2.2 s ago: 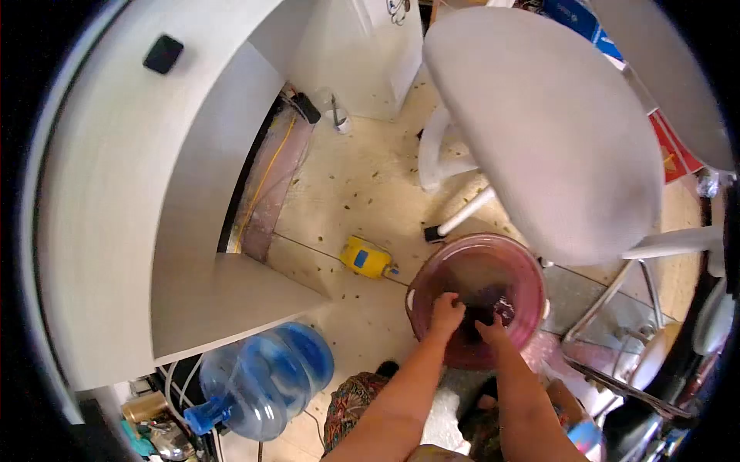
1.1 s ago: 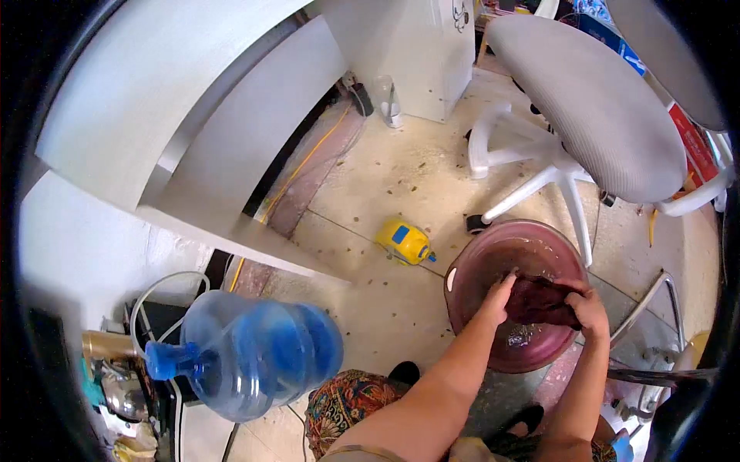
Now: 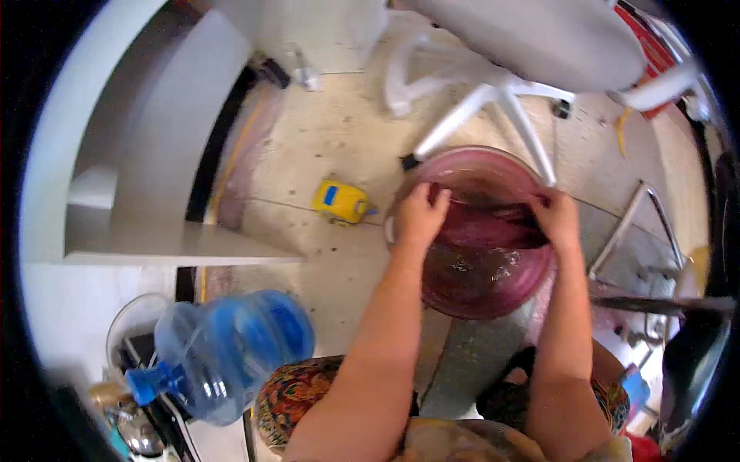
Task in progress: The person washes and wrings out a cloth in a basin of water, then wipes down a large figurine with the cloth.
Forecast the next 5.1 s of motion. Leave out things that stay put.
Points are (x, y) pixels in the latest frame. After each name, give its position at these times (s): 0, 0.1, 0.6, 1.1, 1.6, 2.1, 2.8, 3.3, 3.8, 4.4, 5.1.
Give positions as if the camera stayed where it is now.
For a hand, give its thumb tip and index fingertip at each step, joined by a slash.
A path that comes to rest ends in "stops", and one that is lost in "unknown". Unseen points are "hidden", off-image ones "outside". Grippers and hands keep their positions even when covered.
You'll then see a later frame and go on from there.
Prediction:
dark red cloth: (488, 225) (483, 224) (471, 227) (460, 220) (475, 208) (490, 229) (475, 240) (470, 214) (478, 220) (477, 225) (478, 230)
left hand: (444, 193)/(430, 186) (443, 199)/(431, 189) (457, 225)/(441, 214) (447, 194)/(476, 199) (464, 200)/(476, 199) (466, 191)/(462, 201) (461, 228)/(449, 217) (459, 193)/(478, 202) (465, 202)/(479, 202) (436, 201)/(438, 193) (465, 182)/(467, 164)
right hand: (531, 199)/(535, 193) (520, 213)/(522, 200) (487, 250)/(495, 221) (459, 226)/(466, 218) (466, 208)/(475, 199) (506, 199)/(511, 199) (484, 255)/(484, 234) (457, 218)/(472, 206) (477, 206)/(483, 207) (509, 218)/(509, 220) (484, 227)/(480, 212)

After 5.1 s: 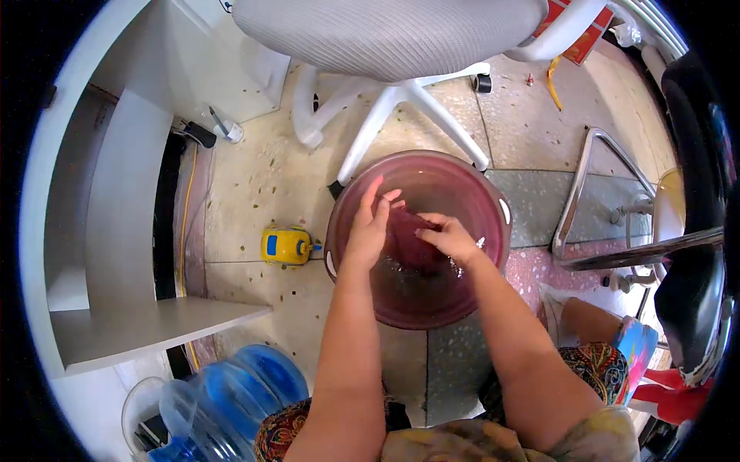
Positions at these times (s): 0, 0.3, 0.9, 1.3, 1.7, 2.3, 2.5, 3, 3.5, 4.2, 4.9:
dark red cloth: (413, 240) (421, 229) (437, 234) (438, 230) (442, 230) (420, 245) (422, 238) (394, 213) (400, 218) (433, 223) (408, 225)
left hand: (384, 199)/(383, 179) (339, 192)/(349, 184) (385, 228)/(366, 205) (400, 257)/(391, 240) (396, 241)/(384, 247) (392, 253)/(396, 241) (400, 228)/(402, 221) (334, 191)/(347, 185) (334, 206)/(342, 191) (422, 261)/(412, 251) (382, 215)/(416, 212)
right hand: (419, 235)/(413, 220) (465, 208)/(452, 203) (508, 188)/(500, 185) (484, 195)/(472, 199) (499, 184)/(484, 190) (439, 263)/(432, 230) (435, 270)/(431, 215) (438, 241)/(441, 211) (452, 228)/(450, 201) (438, 193)/(439, 184) (421, 237)/(405, 214)

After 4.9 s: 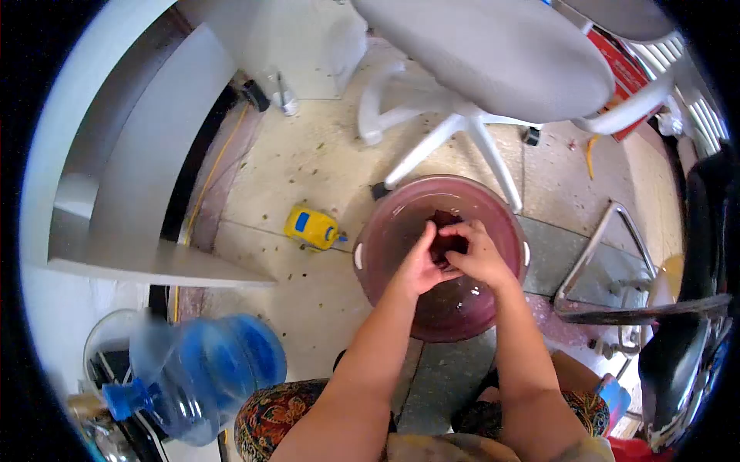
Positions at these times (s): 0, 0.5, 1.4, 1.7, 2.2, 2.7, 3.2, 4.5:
dark red cloth: (446, 240) (465, 243) (455, 254) (466, 249) (477, 257) (462, 249) (451, 250) hidden
left hand: (427, 224)/(455, 231) (448, 237)/(465, 243) (466, 277)/(451, 259) (470, 255)/(469, 259) (470, 255)/(479, 272) (476, 279)/(465, 275) (463, 282)/(452, 263) (472, 241)/(475, 243)
right hand: (455, 254)/(448, 229) (486, 224)/(484, 210) (455, 242)/(465, 233) (477, 222)/(472, 206) (482, 226)/(476, 218) (457, 230)/(457, 223) (449, 239)/(452, 229) (468, 239)/(451, 231)

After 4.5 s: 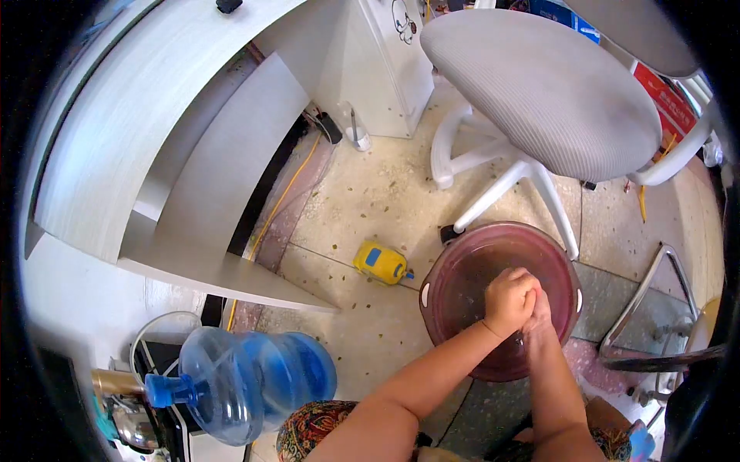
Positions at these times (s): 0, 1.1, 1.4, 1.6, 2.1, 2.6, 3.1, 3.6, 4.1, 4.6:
dark red cloth: hidden (519, 278) (492, 265) (509, 271) (473, 242) (704, 162) hidden hidden hidden hidden
left hand: (531, 288)/(534, 290) (514, 269)/(507, 257) (487, 250)/(492, 253) (505, 237)/(498, 236) (465, 199)/(468, 207) outside/(522, 137) unknown
right hand: (527, 284)/(512, 276) (554, 251)/(532, 247) (524, 280)/(520, 273) (535, 261)/(525, 257) (486, 253)/(480, 250) unknown

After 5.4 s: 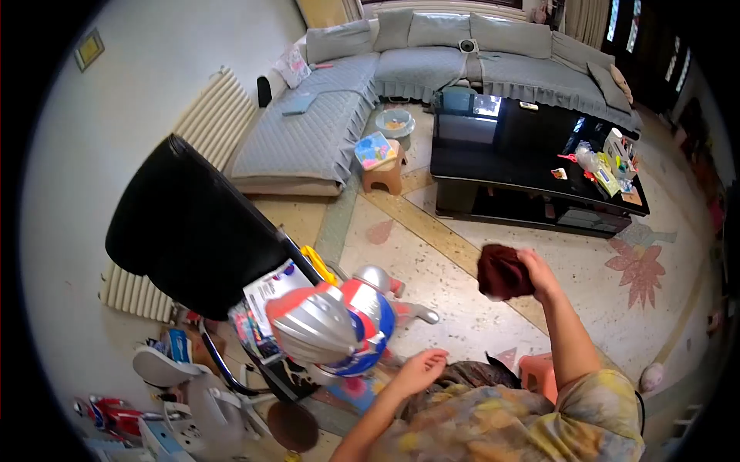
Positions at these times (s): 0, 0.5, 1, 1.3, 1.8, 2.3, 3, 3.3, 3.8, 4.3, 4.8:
dark red cloth: (503, 273) (493, 211) (471, 154) (465, 168) (441, 184) (461, 207) (459, 216) (462, 213) (453, 205) (471, 187) (461, 209)
left hand: (441, 366)/(446, 354) (466, 307)/(466, 298) (489, 163)/(463, 158) (451, 164)/(437, 159) (429, 173)/(411, 168) (428, 191)/(417, 188) (448, 202)/(427, 199) (440, 213)/(427, 211) (422, 219)/(430, 194) (440, 192)/(445, 179) unknown
right hand: (520, 254)/(511, 255) (494, 189)/(493, 193) (482, 133)/(462, 134) (462, 145)/(441, 147) (451, 153)/(430, 166) (451, 170)/(444, 180) (470, 198)/(464, 211) (457, 177)/(448, 190) (444, 182)/(424, 183) (447, 162)/(436, 170) (461, 182)/(455, 193)

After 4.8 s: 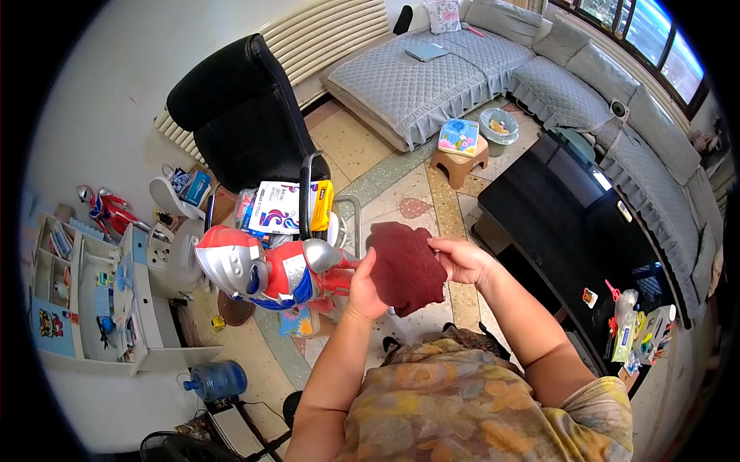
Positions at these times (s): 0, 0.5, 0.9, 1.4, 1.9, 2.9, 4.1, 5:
dark red cloth: (406, 267) (412, 256) (409, 254) (412, 273) (348, 118) (364, 236) (363, 252) (355, 243)
right hand: (428, 244)/(416, 248) (445, 231)/(443, 222) (432, 209)/(430, 207) (432, 249)/(428, 229) (427, 190)/(424, 131) (419, 177)/(406, 176) (395, 210)/(380, 201) (358, 266)/(364, 250)

